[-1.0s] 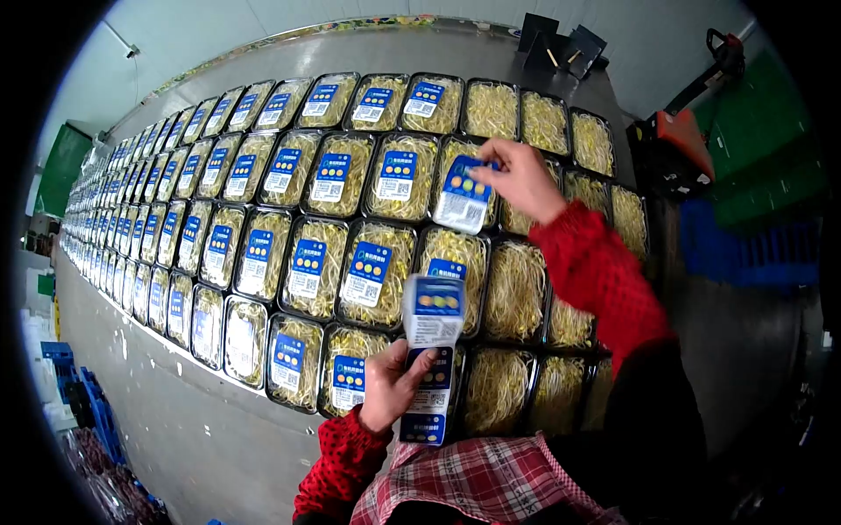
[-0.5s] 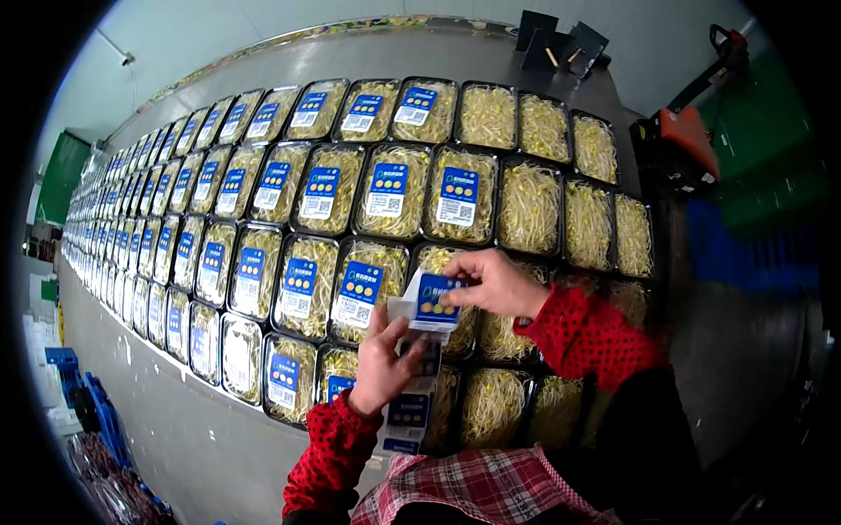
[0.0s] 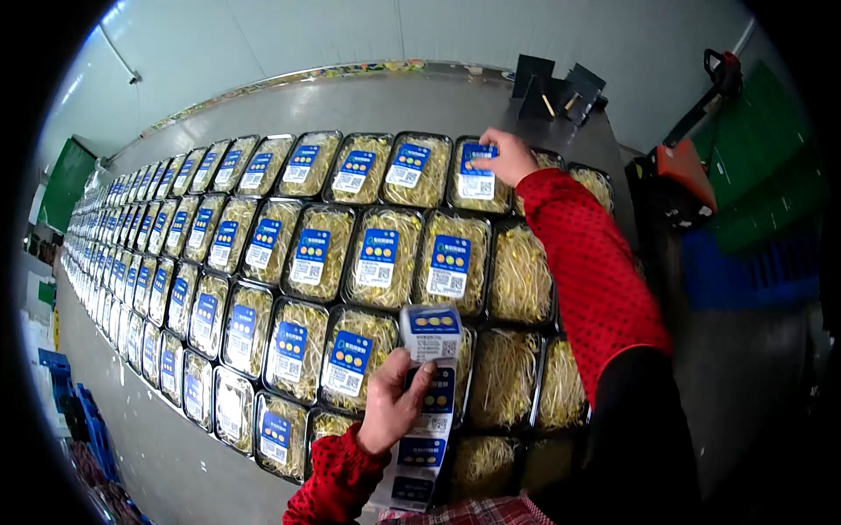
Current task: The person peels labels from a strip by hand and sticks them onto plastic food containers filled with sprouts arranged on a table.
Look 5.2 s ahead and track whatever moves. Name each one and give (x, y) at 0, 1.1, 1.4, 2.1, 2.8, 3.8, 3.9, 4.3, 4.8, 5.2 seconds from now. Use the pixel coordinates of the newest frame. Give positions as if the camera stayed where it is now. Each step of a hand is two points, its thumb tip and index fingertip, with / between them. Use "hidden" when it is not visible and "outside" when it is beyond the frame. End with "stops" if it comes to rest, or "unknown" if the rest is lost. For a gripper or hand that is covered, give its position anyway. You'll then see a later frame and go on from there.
label backing strip: (426, 413) (459, 394) (451, 428) (453, 449) (454, 504) outside outside outside outside outside
blue and white label: (434, 333) (540, 187) stops
blue and white label: hidden (484, 317) (491, 349) (520, 273) stops
blue and white label: hidden hidden hidden (479, 387) (503, 381) stops
blue and white label: hidden hidden hidden hidden hidden outside outside (548, 515) (543, 483) (543, 483)
blue and white label: hidden hidden hidden hidden hidden hidden hidden outside outside (535, 515)
left hand: (429, 368)/(427, 366) (473, 350)/(477, 333) (476, 372)/(469, 354) (467, 421)/(466, 408) (459, 504)/(458, 500) outside outside outside outside outside
right hand: (471, 167)/(482, 149) (534, 193)/(541, 156) (496, 350)/(497, 336) (496, 346)/(495, 304) (501, 393)/(508, 347) outside outside (544, 511)/(553, 495) outside/(525, 519) outside/(547, 518)

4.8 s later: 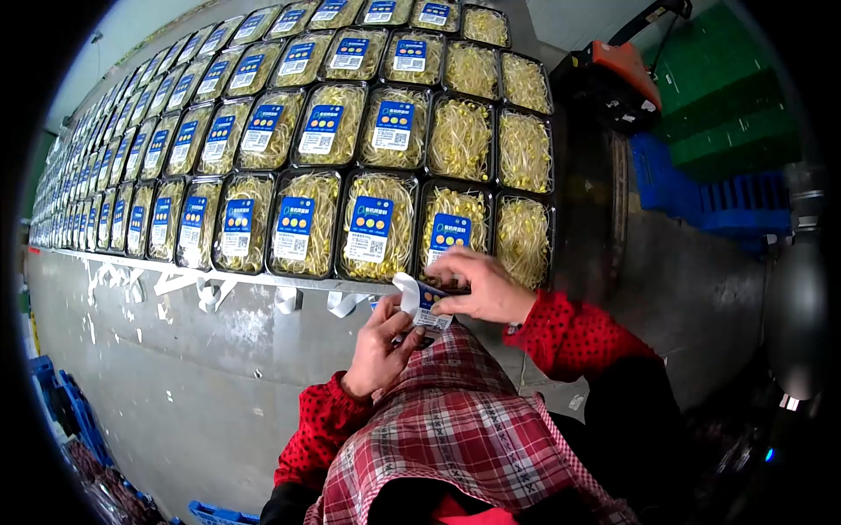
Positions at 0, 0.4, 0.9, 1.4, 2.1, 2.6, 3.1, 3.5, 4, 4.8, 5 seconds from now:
label backing strip: (418, 319) (442, 292) (436, 245) (479, 332) (470, 321) (483, 260) (472, 202) (456, 155) (441, 160) (485, 155) (497, 142)
blue and white label: (435, 306) (444, 279) (453, 144) stops
blue and white label: hidden hidden (439, 211) (483, 313) (518, 239) stops
blue and white label: hidden hidden hidden hidden (497, 286) (530, 148) (530, 136) stops
blue and white label: hidden hidden hidden hidden hidden (491, 225) (490, 173) (475, 43) (468, 64) stops
blue and white label: hidden hidden hidden hidden hidden hidden hidden (468, 99) (457, 96) (507, 106) (530, 54)
left hand: (417, 331)/(416, 317) (442, 285)/(429, 285) (432, 240)/(426, 236) (485, 319)/(481, 316) (467, 317)/(471, 299) (487, 246)/(476, 254) (486, 180)/(483, 160) (455, 130)/(445, 145) (444, 133)/(436, 145) (497, 130)/(490, 133) (509, 129)/(502, 142)
right hand: (433, 305)/(430, 272) (447, 261)/(448, 246) (457, 166)/(457, 132) (496, 292)/(495, 285) (490, 291)/(492, 272) (524, 141)/(527, 124) (493, 173)/(494, 160) (475, 32)/(480, 31) (462, 104)/(460, 97) (509, 103)/(507, 98) (540, 41)/(538, 41)

